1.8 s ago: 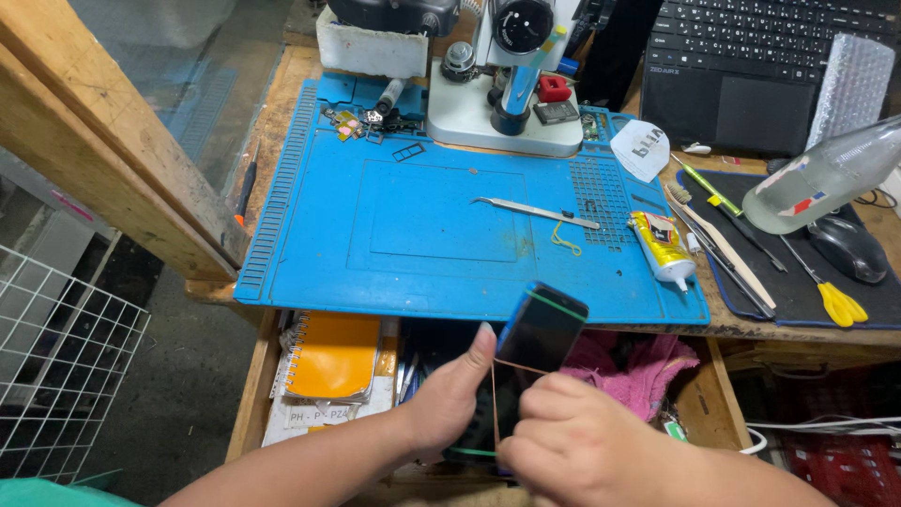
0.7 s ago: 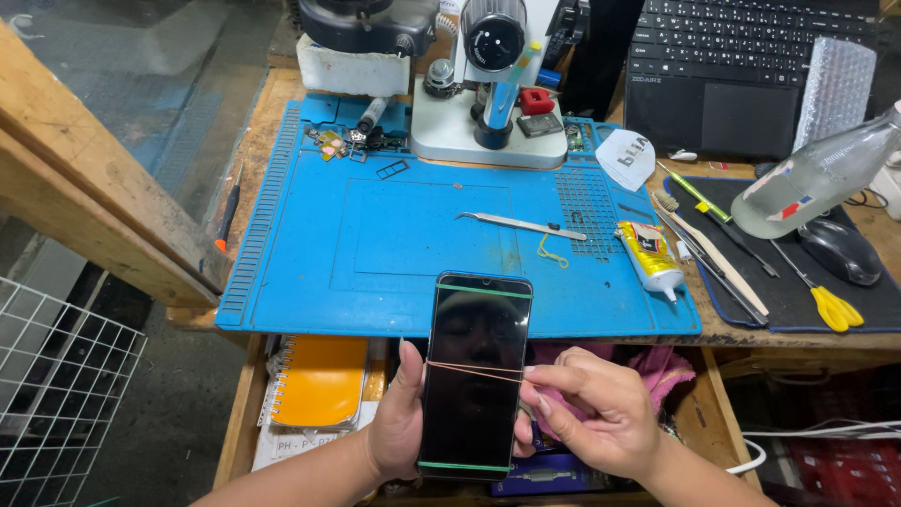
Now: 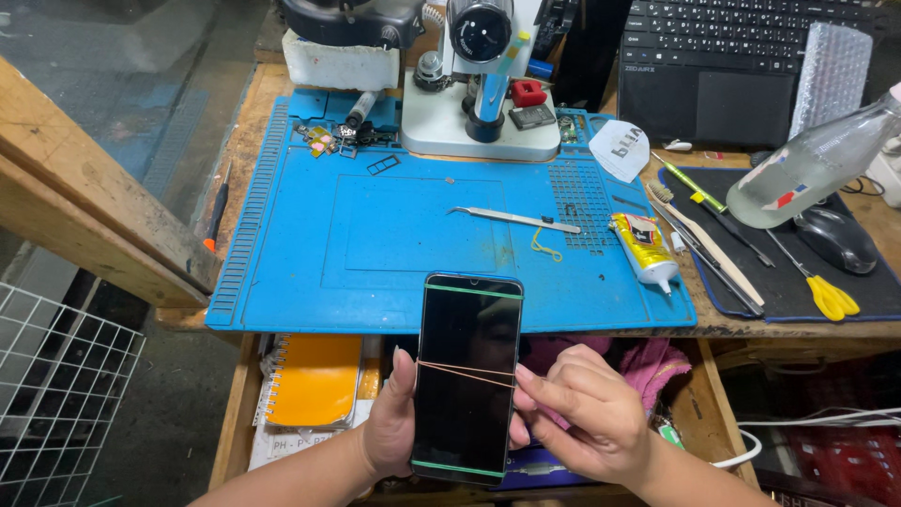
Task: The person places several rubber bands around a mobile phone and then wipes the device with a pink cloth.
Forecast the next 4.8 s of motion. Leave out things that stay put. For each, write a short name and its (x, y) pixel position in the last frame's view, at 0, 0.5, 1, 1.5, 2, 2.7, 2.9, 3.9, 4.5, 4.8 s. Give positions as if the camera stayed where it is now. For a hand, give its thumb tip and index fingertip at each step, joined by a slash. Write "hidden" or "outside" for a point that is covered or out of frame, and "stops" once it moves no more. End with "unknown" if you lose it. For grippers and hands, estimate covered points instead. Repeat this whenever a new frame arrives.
blue smartphone with black screen: (466, 377) (467, 380) (464, 373) (482, 390) (495, 391) (458, 373) (453, 367) (518, 413) (486, 435) (472, 445)
orange rubber band: (469, 372) (470, 378) (508, 368) (482, 388) (490, 394) (507, 363) (502, 345) (545, 401) hidden hidden
left hand: (392, 349)/(519, 381) (399, 353)/(514, 376) (396, 358)/(513, 364) (481, 413)/(525, 391) (498, 417)/(526, 377) (456, 401)/(509, 376) (457, 392)/(503, 361) (468, 450)/(516, 411) (521, 450)/(515, 415) (499, 403)/(516, 387)
right hand: (525, 411)/(518, 369) (525, 413)/(521, 380) (611, 371)/(652, 388) (538, 398)/(544, 412) (528, 387)/(546, 409) (691, 349)/(678, 389) (678, 343)/(640, 318) (547, 459)/(520, 363) (527, 483)/(522, 446) (504, 414)/(486, 386)

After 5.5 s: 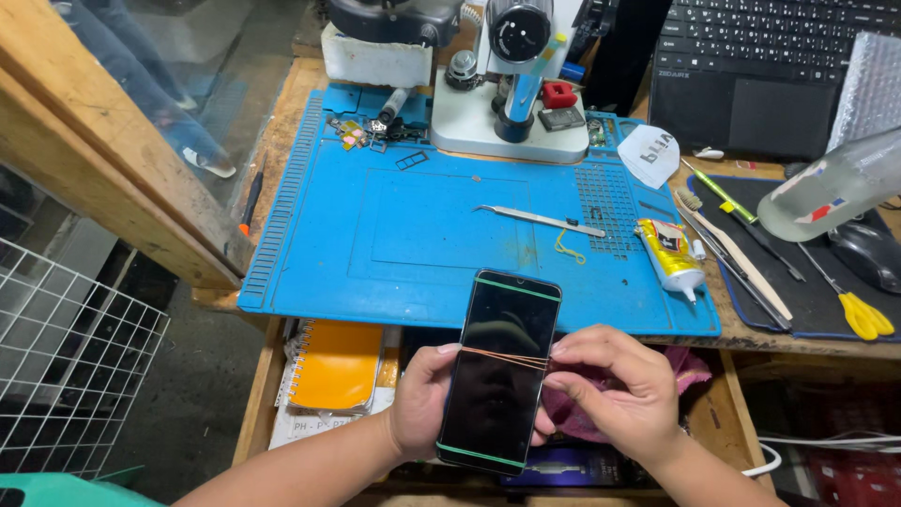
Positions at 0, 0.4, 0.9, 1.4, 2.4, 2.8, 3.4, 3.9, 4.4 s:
blue smartphone with black screen: (498, 370) (500, 372) (497, 371) (497, 371) (482, 349) (481, 350) (454, 351) (532, 433) (503, 366)
orange rubber band: (504, 356) (506, 359) (503, 357) (503, 357) (484, 334) (483, 335) (466, 351) (531, 442) (499, 384)
left hand: (459, 338)/(543, 369) (459, 344)/(541, 371) (456, 342)/(538, 371) (452, 342)/(539, 371) (438, 328)/(523, 343) (437, 328)/(522, 343) (442, 370)/(498, 319) (452, 356)/(543, 393) (453, 336)/(537, 390)
right hand: (557, 383)/(561, 358) (552, 380)/(559, 362) (556, 377)/(557, 362) (555, 375)/(563, 357) outside/(784, 503) outside/(795, 505) (516, 424)/(514, 363) (587, 398)/(582, 374) (607, 246)/(603, 231)

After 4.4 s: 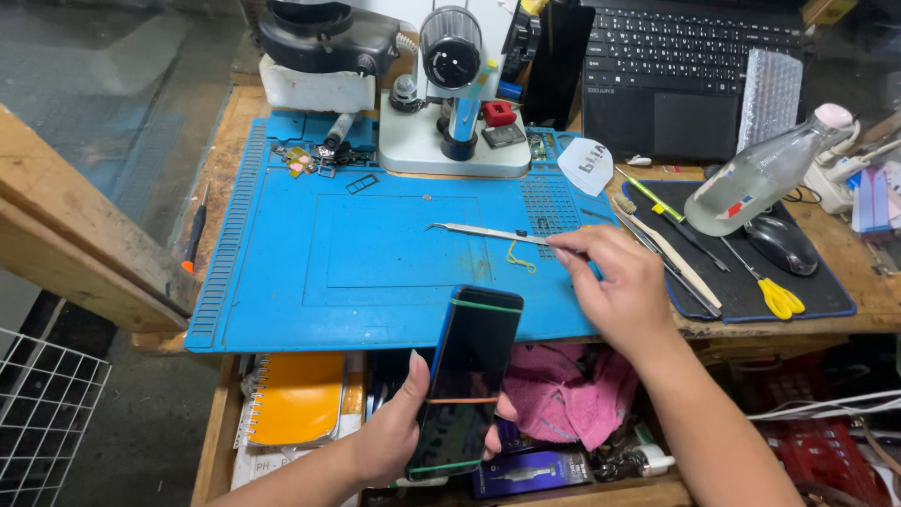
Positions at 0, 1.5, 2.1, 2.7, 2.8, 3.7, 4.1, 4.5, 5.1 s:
blue smartphone with black screen: (465, 383) (453, 371) (467, 390) (481, 409) (488, 409) (512, 409) (474, 407) (433, 378) (405, 354)
orange rubber band: (462, 401) (452, 393) (462, 413) (480, 429) (481, 433) (474, 432) (471, 431) (434, 404) (413, 376)
yellow rubber band: (520, 259) (521, 349) (523, 362) (570, 354) (586, 356) (495, 394) (525, 373) (546, 334) (498, 314)
left hand: (413, 358)/(500, 402) (406, 350)/(490, 352) (422, 365)/(492, 379) (456, 388)/(509, 414) (468, 396)/(518, 421) (501, 429)/(538, 434) (435, 383)/(510, 393) (369, 342)/(478, 347) (332, 335)/(456, 329)
right hand: (551, 259)/(547, 245) (529, 349)/(526, 346) (539, 356)/(536, 357) (577, 371)/(598, 353) (574, 380)/(600, 358) (513, 453)/(497, 403) (570, 400)/(605, 364) (814, 307)/(754, 356) (669, 302)/(646, 250)

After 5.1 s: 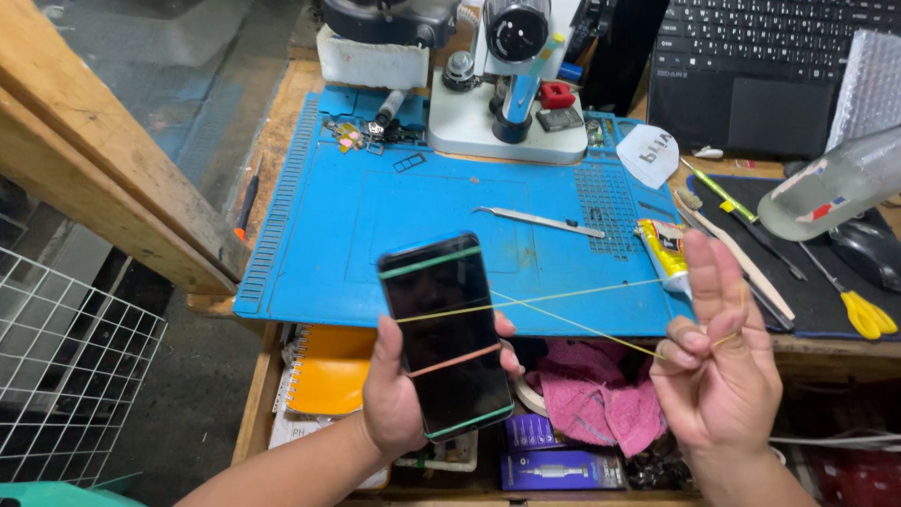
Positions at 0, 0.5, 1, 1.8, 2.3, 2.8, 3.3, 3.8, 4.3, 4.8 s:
blue smartphone with black screen: (446, 338) (453, 336) (477, 351) (496, 342) (482, 306) (543, 394) (523, 351) (483, 306) (501, 335) (563, 354)
orange rubber band: (453, 361) (462, 362) (476, 378) (490, 366) (481, 329) (520, 416) (511, 370) (484, 332) (497, 354) hidden
yellow rubber band: (542, 304) (552, 305) (568, 327) (572, 307) (562, 285) (600, 333) (515, 332) (520, 310) (533, 312) (623, 346)
left hand: (374, 312)/(500, 316) (382, 305)/(511, 320) (414, 322)/(525, 329) (443, 301)/(539, 318) (421, 280)/(525, 292) (528, 356)/(563, 401) (485, 300)/(549, 337) (421, 271)/(528, 281) (441, 303)/(534, 305) (532, 361)/(546, 368)
right hand: (743, 307)/(718, 247) (784, 318)/(718, 240) (724, 369)/(679, 246) (657, 339)/(643, 225) (679, 314)/(646, 216) (588, 403)/(553, 270) (565, 445)/(554, 432) (730, 366)/(680, 386) (649, 300)/(594, 248) (623, 423)/(574, 306)

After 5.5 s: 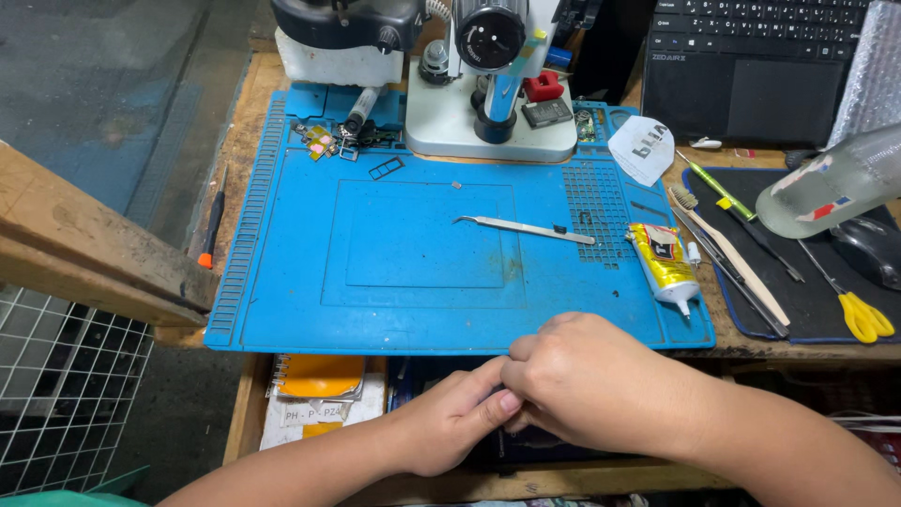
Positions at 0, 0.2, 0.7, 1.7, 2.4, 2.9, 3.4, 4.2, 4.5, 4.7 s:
blue smartphone with black screen: (508, 390) (500, 390) (487, 375) (481, 374) (483, 370) (480, 363) (471, 351) (475, 369) (439, 373) (420, 371)
orange rubber band: hidden hidden (482, 395) (475, 393) (476, 390) (478, 379) (475, 366) (486, 391) (437, 402) (416, 388)
yellow rubber band: (525, 387) (504, 386) (495, 339) (493, 341) (493, 341) (484, 325) (464, 309) (473, 324) (440, 328) (436, 326)
left hand: (515, 395)/(525, 399) (488, 371)/(540, 365) (440, 326)/(536, 358) (432, 323)/(530, 350) (433, 323)/(531, 349) (427, 312)/(530, 332) (445, 316)/(527, 325) (463, 339)/(489, 307) (409, 320)/(489, 324) (435, 316)/(504, 351)
right hand: (515, 425)/(524, 390) (525, 387)/(528, 350) (556, 356)/(560, 333) (545, 356)/(548, 342) (544, 358)/(548, 344) (552, 354)/(555, 324) (527, 485)/(535, 344) (525, 491)/(526, 389) (537, 465)/(540, 371) (528, 455)/(531, 366)

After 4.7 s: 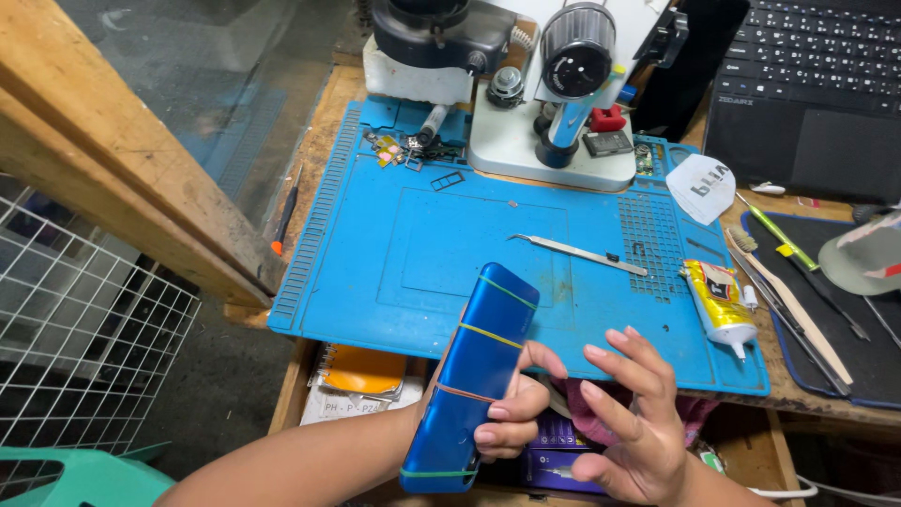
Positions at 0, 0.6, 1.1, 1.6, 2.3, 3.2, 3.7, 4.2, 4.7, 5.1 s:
blue smartphone with black screen: (472, 377) (490, 402) (546, 402) (562, 414) (574, 408) (548, 372) stops
orange rubber band: (466, 393) (478, 424) (552, 445) (554, 439) (558, 433) (543, 394) stops
yellow rubber band: (491, 335) (510, 370) (556, 380) (554, 403) (579, 396) (550, 347) stops
left hand: (490, 326)/(557, 368) (496, 337)/(568, 406) (554, 395)/(568, 351) (573, 439)/(584, 384) (570, 448)/(587, 427) (556, 405)/(565, 394) stops
right hand: (575, 474)/(586, 386) (576, 459)/(582, 371) (614, 472)/(591, 361) (598, 421)/(594, 380) (660, 410)/(631, 355) (660, 409)/(640, 348) (652, 408)/(638, 352) stops

